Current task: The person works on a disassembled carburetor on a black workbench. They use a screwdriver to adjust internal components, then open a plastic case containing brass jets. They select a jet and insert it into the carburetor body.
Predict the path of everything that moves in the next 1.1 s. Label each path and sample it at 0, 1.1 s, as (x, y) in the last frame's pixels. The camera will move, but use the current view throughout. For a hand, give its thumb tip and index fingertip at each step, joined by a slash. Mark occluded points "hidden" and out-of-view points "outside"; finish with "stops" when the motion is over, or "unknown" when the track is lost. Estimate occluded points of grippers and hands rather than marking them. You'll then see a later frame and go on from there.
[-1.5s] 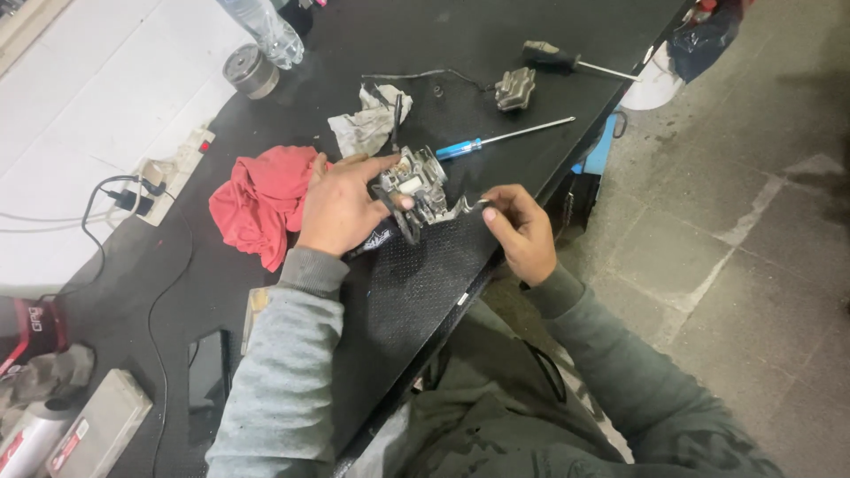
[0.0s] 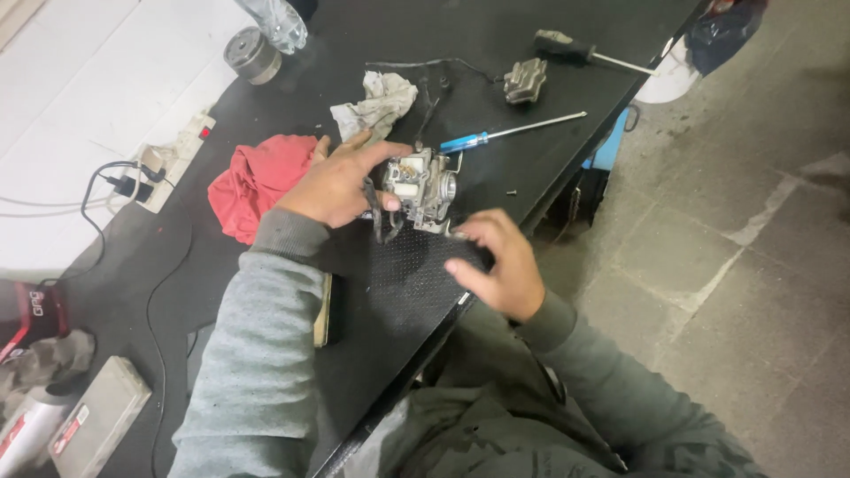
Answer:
right hand: (451, 268)/(460, 231) (432, 259)/(453, 180)

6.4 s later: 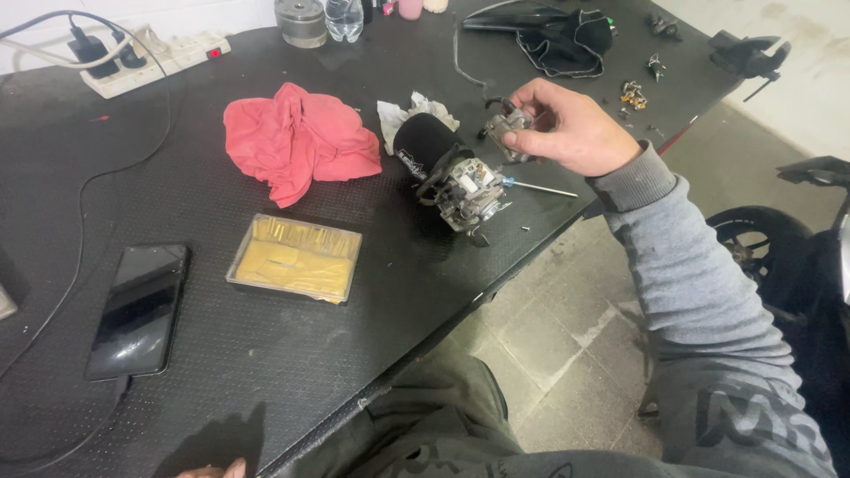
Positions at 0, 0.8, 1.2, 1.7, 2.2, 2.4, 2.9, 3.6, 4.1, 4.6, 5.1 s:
carburetor float bowl with hose: (511, 131) (549, 102) (591, 113) (547, 158) (523, 172) stops
plastic case with clear lid: (295, 259) (295, 259) (295, 259) (295, 259) (314, 281) (311, 306) (293, 345) (305, 360) (300, 329) (280, 333) (282, 345)
yellow taped holder of brass needles: (294, 264) (294, 264) (294, 264) (294, 264) (312, 290) (311, 316) (293, 356) (306, 373) (302, 340) (265, 351) (285, 352)
right hand: (508, 140)/(509, 114) (544, 113)/(553, 79) (582, 120)/(601, 106) (540, 175)/(560, 160) (578, 274)/(558, 267) (434, 315)/(420, 294) (338, 385)/(316, 289) (343, 388)/(342, 335) (346, 352)/(316, 289) (316, 367)/(296, 344) (313, 368)/(266, 328)

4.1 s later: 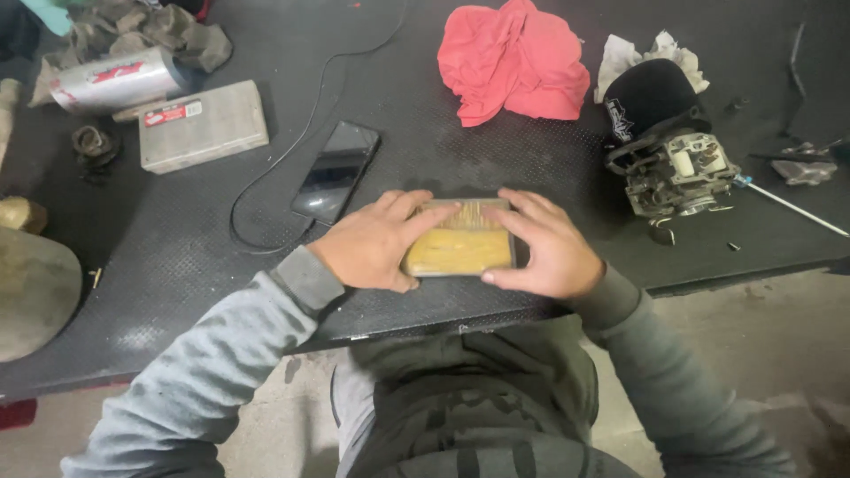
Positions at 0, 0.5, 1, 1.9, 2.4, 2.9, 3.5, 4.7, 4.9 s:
yellow taped holder of brass needles: (458, 248) (427, 243) (441, 252) (448, 251) (447, 249) (447, 254) (449, 256) (456, 187) (456, 187)
left hand: (405, 294)/(454, 204) (405, 280)/(440, 198) (408, 288)/(444, 208) (390, 207)/(374, 162) (417, 281)/(404, 235) (419, 279)/(402, 202) (419, 273)/(407, 205) (389, 253)/(393, 238) (379, 249)/(391, 222)
right hand: (489, 277)/(488, 210) (460, 277)/(453, 250) (458, 276)/(436, 224) (504, 246)/(503, 222) (496, 260)/(501, 237) (473, 248)/(468, 203) (474, 230)/(478, 208) (451, 269)/(433, 261) (433, 278)/(414, 273)

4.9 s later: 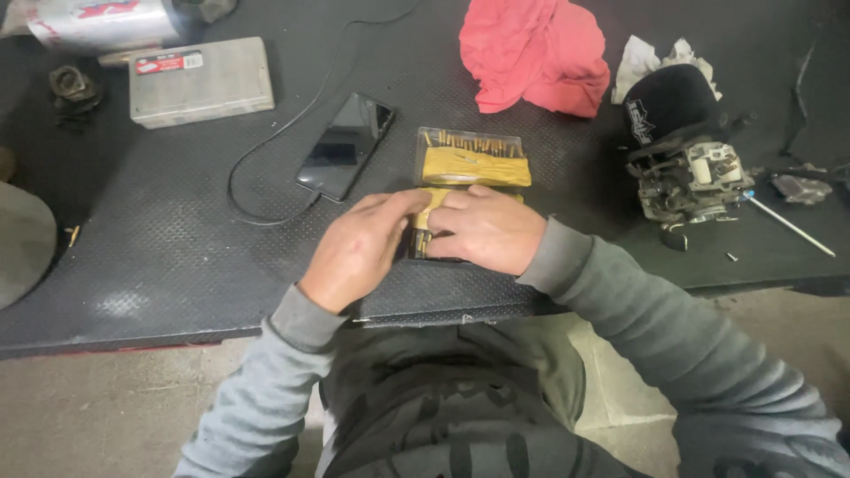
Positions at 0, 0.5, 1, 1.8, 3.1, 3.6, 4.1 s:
yellow taped holder of brass needles: (440, 206) (476, 211) stops
thin brass-handled needle: hidden hidden hidden (841, 117) (835, 123) (819, 129) (828, 126)
left hand: (404, 223)/(422, 196) (413, 227)/(433, 185) (422, 229)/(439, 183) (434, 239)/(444, 208) (435, 241)/(445, 211) stops
right hand: (454, 259)/(434, 252) (442, 259)/(436, 253) (761, 186)/(769, 172) (836, 127)/outside (836, 133)/(847, 123) (817, 136)/(836, 126) (820, 134)/(848, 116)

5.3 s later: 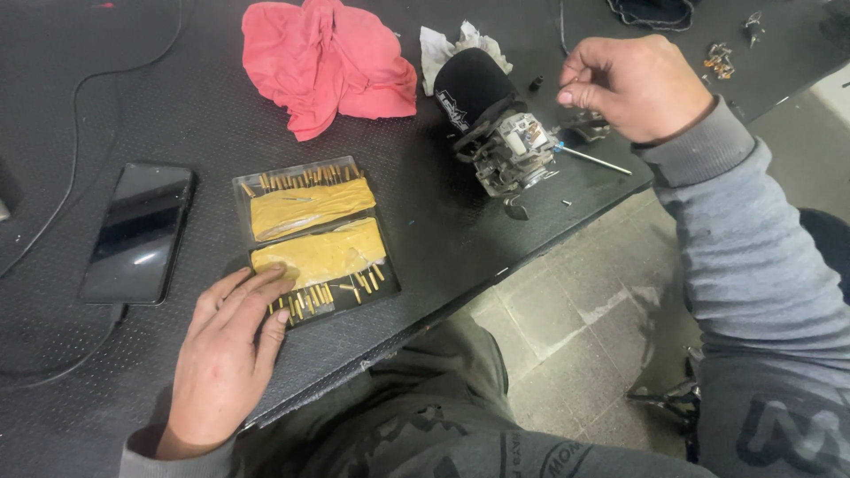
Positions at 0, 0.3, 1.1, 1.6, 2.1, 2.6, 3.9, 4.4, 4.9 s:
yellow taped holder of brass needles: (321, 254) (321, 254) (321, 254) (323, 256) (330, 251) (331, 242) (315, 201) stops
thin brass-handled needle: (563, 88) hidden hidden (384, 277) (385, 273) (401, 253) (394, 235) (395, 227) (401, 226)
left hand: (286, 313)/(287, 279) (285, 312)/(285, 279) (254, 315)/(253, 277) (277, 300)/(279, 249) (281, 276)/(289, 248) (284, 246)/(273, 238) (284, 244)/(283, 205) (290, 244)/(280, 206) (291, 247)/(285, 211)

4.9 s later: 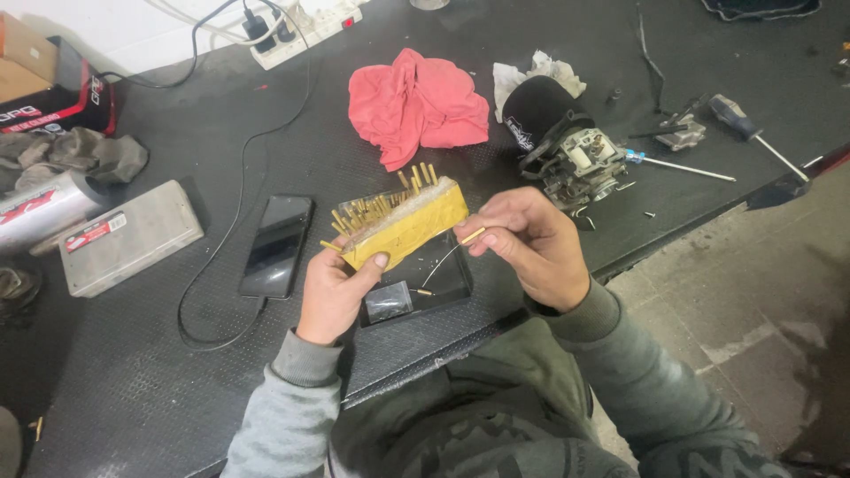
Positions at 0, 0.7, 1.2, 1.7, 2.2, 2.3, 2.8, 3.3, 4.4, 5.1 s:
yellow taped holder of brass needles: (405, 226) (410, 227) (410, 234) (419, 253) (417, 256) (416, 257) (410, 260) (408, 259) (415, 262) (418, 266)
thin brass-handled needle: (467, 239) (485, 246) (482, 237) (425, 196) (406, 205) (401, 209) hidden hidden hidden hidden
thin brass-handled needle: hidden hidden hidden hidden hidden hidden hidden hidden (546, 94) (650, 102)
left hand: (383, 258)/(380, 230) (386, 260)/(385, 232) (387, 264)/(381, 234) (389, 274)/(390, 249) (388, 275)/(392, 250) (386, 274)/(391, 250) (381, 274)/(387, 250) (382, 269)/(387, 247) (395, 278)/(391, 251) (396, 281)/(396, 253)
right hand: (491, 235)/(487, 217) (499, 244)/(500, 226) (495, 235)/(506, 215) (439, 190)/(431, 176) (419, 200)/(414, 190) (413, 206)/(410, 196) (409, 218)/(407, 206) (405, 222)/(392, 195) (559, 108)/(559, 94) (660, 106)/(660, 98)

